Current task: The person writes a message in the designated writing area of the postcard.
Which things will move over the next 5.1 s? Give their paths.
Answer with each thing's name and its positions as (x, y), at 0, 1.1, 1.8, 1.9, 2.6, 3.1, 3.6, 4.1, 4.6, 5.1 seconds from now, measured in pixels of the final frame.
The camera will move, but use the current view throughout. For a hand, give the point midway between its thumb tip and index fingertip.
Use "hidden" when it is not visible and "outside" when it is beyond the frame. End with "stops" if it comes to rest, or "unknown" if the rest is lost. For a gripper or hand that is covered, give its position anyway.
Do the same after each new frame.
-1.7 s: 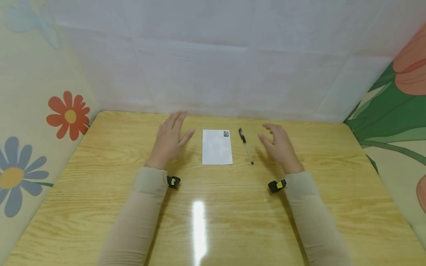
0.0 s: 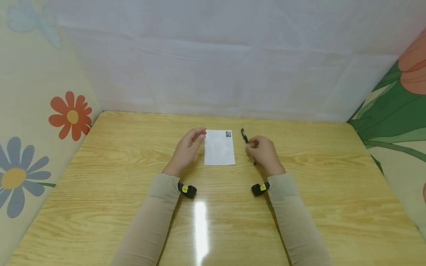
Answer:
clear pen with black grip: (249, 147) (244, 145) (237, 146) (236, 146) (230, 149) (229, 150) (228, 150) (226, 149) (224, 147) (223, 138)
pen cap with black clip: (243, 132) (234, 134) (223, 134) (222, 134) (213, 138) (211, 139) (210, 140) (209, 139) (206, 137) (204, 132)
right hand: (233, 144) (231, 143) (223, 144) (222, 144) (216, 148) (215, 148) (214, 148) (215, 147) (218, 143) (215, 143)

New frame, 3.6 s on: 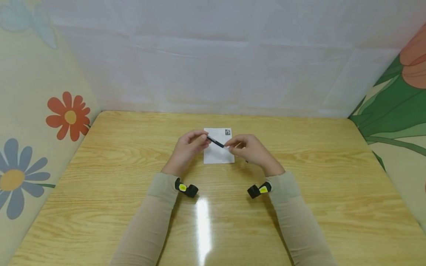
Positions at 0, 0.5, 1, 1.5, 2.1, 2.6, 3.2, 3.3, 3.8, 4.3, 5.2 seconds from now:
clear pen with black grip: (227, 149) (225, 147) (223, 145) (222, 136) (227, 135) (232, 134) (236, 133) (237, 133) stops
pen cap with black clip: (210, 138) (208, 138) (205, 136) (202, 131) (207, 132) (211, 133) (214, 133) (215, 133) (217, 135) stops
left hand: (194, 136) (192, 134) (189, 132) (185, 129) (189, 130) (193, 132) (196, 133) (197, 133) (202, 134) stops
right hand: (213, 147) (214, 145) (217, 142) (214, 141) (215, 136) stops

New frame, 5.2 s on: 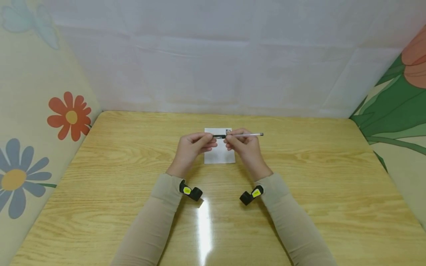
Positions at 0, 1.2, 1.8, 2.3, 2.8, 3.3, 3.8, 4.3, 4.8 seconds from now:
clear pen with black grip: (237, 135) (236, 137) (264, 127) (261, 128) (261, 130) (259, 132) stops
pen cap with black clip: (215, 137) (214, 138) (188, 130) (183, 128) (181, 129) (180, 133) (182, 135) stops
left hand: (200, 135) (197, 137) (173, 130) (169, 128) (165, 129) (164, 133) (166, 135) stops
right hand: (214, 136) (214, 136) (240, 124) (238, 126) (237, 128) (235, 130) stops

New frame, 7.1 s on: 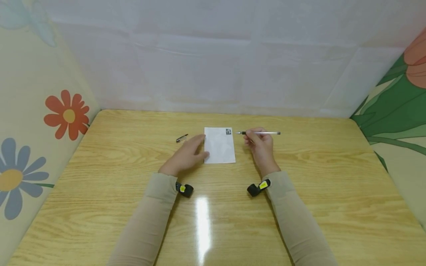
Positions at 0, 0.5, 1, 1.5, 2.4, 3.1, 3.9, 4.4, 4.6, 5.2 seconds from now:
clear pen with black grip: (258, 133) (258, 133) (254, 134) (247, 131) (235, 124) (230, 121) (226, 123) stops
right hand: (234, 132) (233, 132) (228, 133) (220, 130) (209, 124) (205, 122) (202, 126) stops

